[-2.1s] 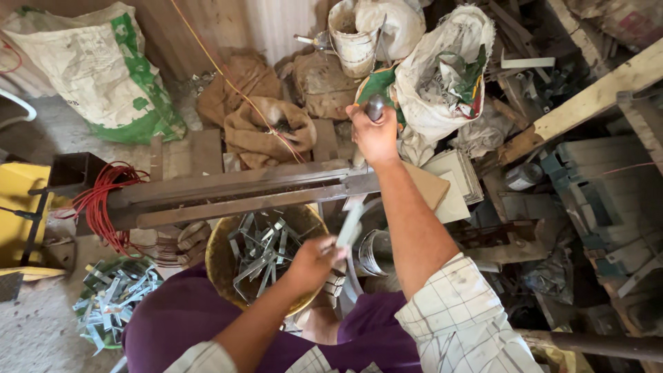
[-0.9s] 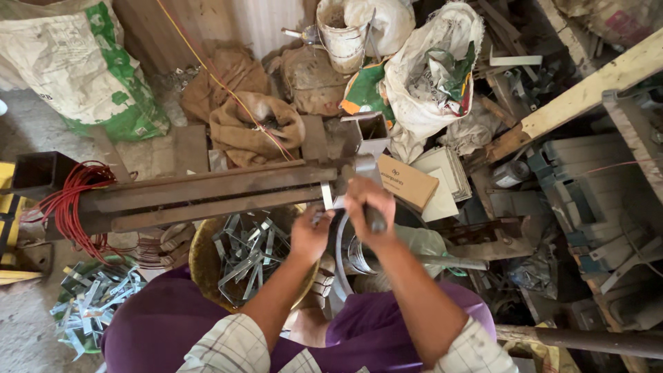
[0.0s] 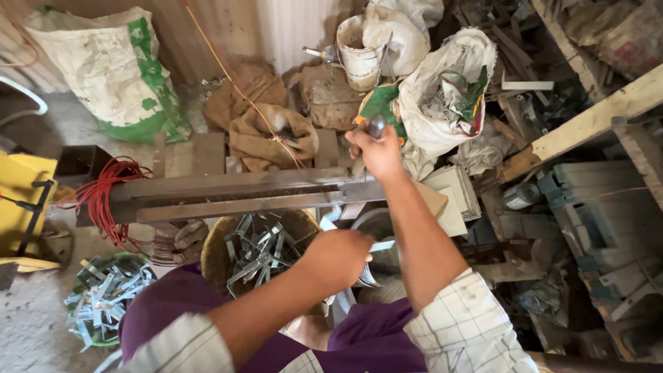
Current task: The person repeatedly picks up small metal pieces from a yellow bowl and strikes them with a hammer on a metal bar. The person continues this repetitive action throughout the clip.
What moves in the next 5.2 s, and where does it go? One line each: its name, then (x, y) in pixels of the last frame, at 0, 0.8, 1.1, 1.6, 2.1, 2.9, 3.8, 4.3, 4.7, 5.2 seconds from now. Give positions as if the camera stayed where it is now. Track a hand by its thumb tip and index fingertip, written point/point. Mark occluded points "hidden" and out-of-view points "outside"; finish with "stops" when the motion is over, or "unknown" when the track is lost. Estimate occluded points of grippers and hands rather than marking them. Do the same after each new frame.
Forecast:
steel lever handle of bending jig: (372, 137) (373, 129) (379, 152) (368, 241) (371, 127) (381, 124) (376, 126) (374, 124) (374, 125) (379, 204)
bent galvanized metal strip: (355, 236) (338, 200) (337, 202) (338, 209) (302, 234) hidden hidden hidden hidden hidden
left hand: (369, 259)/(365, 250) (339, 218)/(343, 215) (338, 219)/(342, 214) (338, 229)/(332, 231) (308, 239)/(303, 237) (299, 263)/(297, 257) (345, 229)/(349, 230) (342, 229)/(348, 227) (340, 223)/(345, 221) (336, 224)/(340, 224)
right hand: (349, 133)/(358, 138) (351, 127)/(358, 134) (354, 146)/(363, 153) (344, 248)/(361, 250) (350, 120)/(357, 129) (363, 118)/(361, 125) (355, 118)/(358, 127) (353, 117)/(357, 126) (351, 119)/(356, 126) (359, 193)/(367, 203)

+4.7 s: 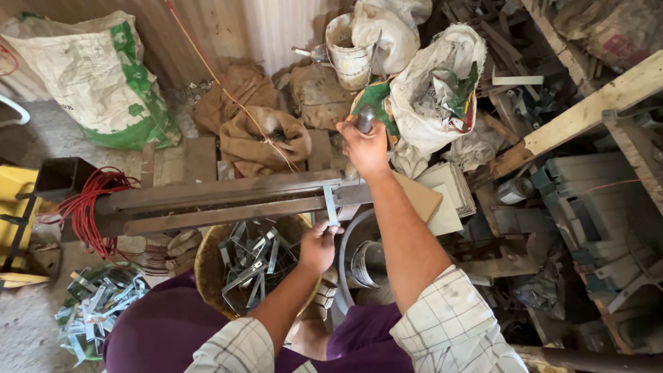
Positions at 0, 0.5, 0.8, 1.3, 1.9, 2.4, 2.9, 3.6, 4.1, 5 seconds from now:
steel lever handle of bending jig: (364, 128) (371, 209) (365, 249) (370, 147) (369, 138) (374, 220) (379, 208) (377, 139) (378, 139) (371, 140)
bent galvanized metal strip: (330, 207) (328, 210) (330, 216) (339, 221) (335, 203) (334, 209) (345, 229) hidden hidden hidden
left hand: (334, 227)/(339, 226) (329, 229)/(333, 229) (336, 262)/(338, 253) (353, 267)/(351, 264) (334, 221)/(340, 222) (334, 222)/(337, 226) (346, 234)/(344, 230) (141, 328)/(106, 338) (250, 298)/(240, 293) (345, 235)/(342, 229)
right hand: (340, 122)/(345, 130) (351, 199)/(359, 208) (342, 252)/(354, 253) (345, 143)/(355, 151) (345, 137)/(355, 144) (355, 208)/(362, 217) (356, 200)/(358, 197) (355, 131)/(359, 143) (356, 130)/(364, 146) (348, 133)/(354, 146)

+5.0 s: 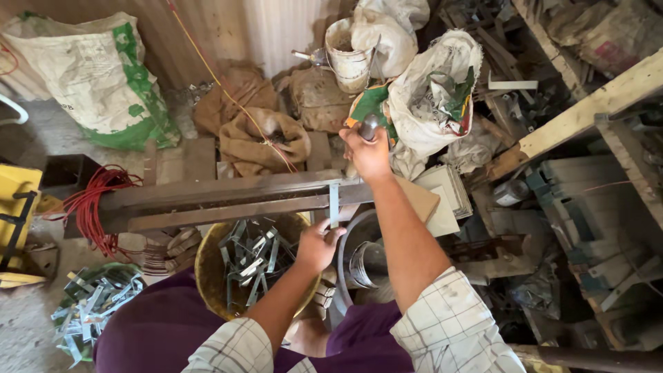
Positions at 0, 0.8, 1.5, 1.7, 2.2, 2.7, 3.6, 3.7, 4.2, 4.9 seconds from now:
steel lever handle of bending jig: (367, 136) (368, 148) (371, 213) (368, 151) (363, 130) (361, 131) (369, 215) (373, 172) (371, 127) (368, 124)
bent galvanized metal strip: (334, 206) (330, 201) (333, 211) (338, 213) (335, 220) (327, 203) (333, 210) (329, 213) hidden hidden
left hand: (342, 229)/(339, 224) (339, 218)/(338, 211) (336, 252)/(336, 245) (362, 252)/(360, 248) (333, 239)/(330, 218) (330, 222)/(333, 216) (335, 224)/(333, 223) (334, 221)/(330, 224) (111, 335)/(72, 347) (250, 272)/(249, 266)
right hand: (345, 129)/(351, 141) (343, 143)/(354, 150) (344, 203)/(355, 206) (342, 148)/(350, 157) (341, 130)/(346, 132) (339, 130)/(349, 137) (344, 203)/(353, 206) (346, 164)/(349, 169) (348, 128)/(353, 133) (347, 125)/(350, 132)

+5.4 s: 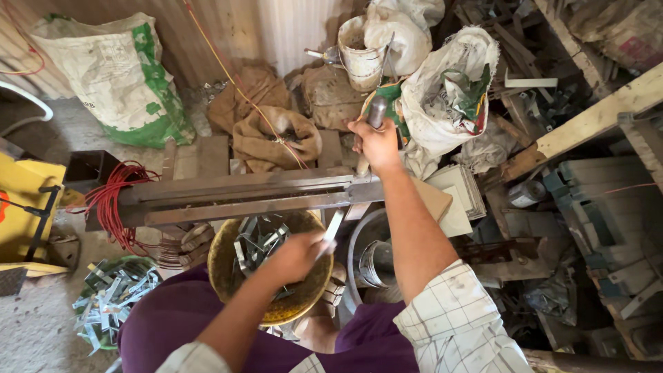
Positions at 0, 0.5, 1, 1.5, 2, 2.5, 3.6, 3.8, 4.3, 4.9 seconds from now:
steel lever handle of bending jig: (373, 123) (371, 128) (371, 127) (372, 127) (372, 127) (371, 128) (382, 231) (385, 177) (371, 126) (368, 133)
bent galvanized metal strip: (331, 230) (338, 196) (341, 194) (338, 193) (338, 194) (339, 193) (342, 210) (345, 210) (344, 208) (337, 197)
left hand: (325, 244)/(328, 245) (342, 210)/(343, 207) (345, 206)/(345, 211) (341, 203)/(340, 215) (341, 204)/(322, 194) (341, 204)/(329, 194) (348, 245)/(347, 240) (358, 265)/(355, 266) (341, 221)/(347, 224) (337, 206)/(323, 204)
right hand: (352, 124)/(357, 129) (349, 127)/(356, 135) (349, 126)/(355, 135) (349, 127)/(355, 134) (349, 128)/(356, 136) (348, 128)/(354, 137) (361, 227)/(374, 232) (358, 174)/(370, 180) (351, 131)/(356, 126) (346, 136)/(353, 142)

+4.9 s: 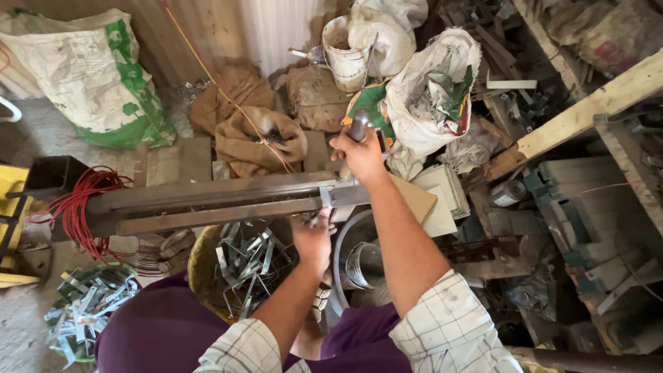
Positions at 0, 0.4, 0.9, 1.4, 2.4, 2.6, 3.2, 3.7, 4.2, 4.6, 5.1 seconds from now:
steel lever handle of bending jig: (356, 136) (361, 149) (360, 246) (365, 175) (369, 136) (371, 137) (368, 140) stops
bent galvanized metal strip: (325, 200) (326, 197) (330, 214) (339, 233) hidden hidden hidden hidden hidden hidden hidden
left hand: (325, 210)/(311, 208) (325, 208)/(305, 199) (333, 225)/(326, 225) (339, 239)/(336, 239) (264, 278)/(252, 270) (259, 279)/(254, 272) (320, 234)/(323, 234) (329, 224)/(332, 225) stops
right hand: (334, 139)/(342, 146) (338, 151)/(347, 157) (341, 247)/(355, 246) (341, 165)/(344, 171) (350, 129)/(356, 144) (348, 130)/(355, 144) (346, 133)/(352, 145) (344, 134)/(346, 143) stops

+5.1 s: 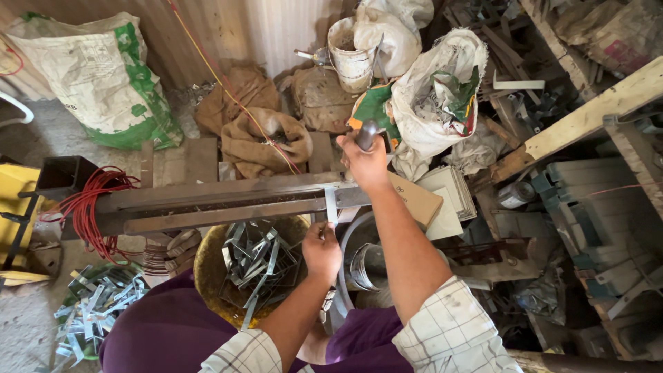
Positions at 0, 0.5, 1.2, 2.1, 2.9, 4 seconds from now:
steel lever handle of bending jig: (364, 144) (361, 249) (362, 143) (358, 138) (362, 239) (371, 134)
bent galvanized metal strip: (330, 207) (333, 216) (343, 239) (325, 205) (325, 210) hidden
left hand: (329, 225)/(331, 226) (335, 250)/(333, 242) (352, 263)/(353, 256) (325, 221)/(329, 222) (326, 217)/(326, 217) (98, 361)/outside
right hand: (341, 137)/(348, 148) (342, 252)/(355, 248) (342, 142)/(345, 147) (338, 136)/(339, 143) (339, 228)/(351, 230) (349, 131)/(357, 140)

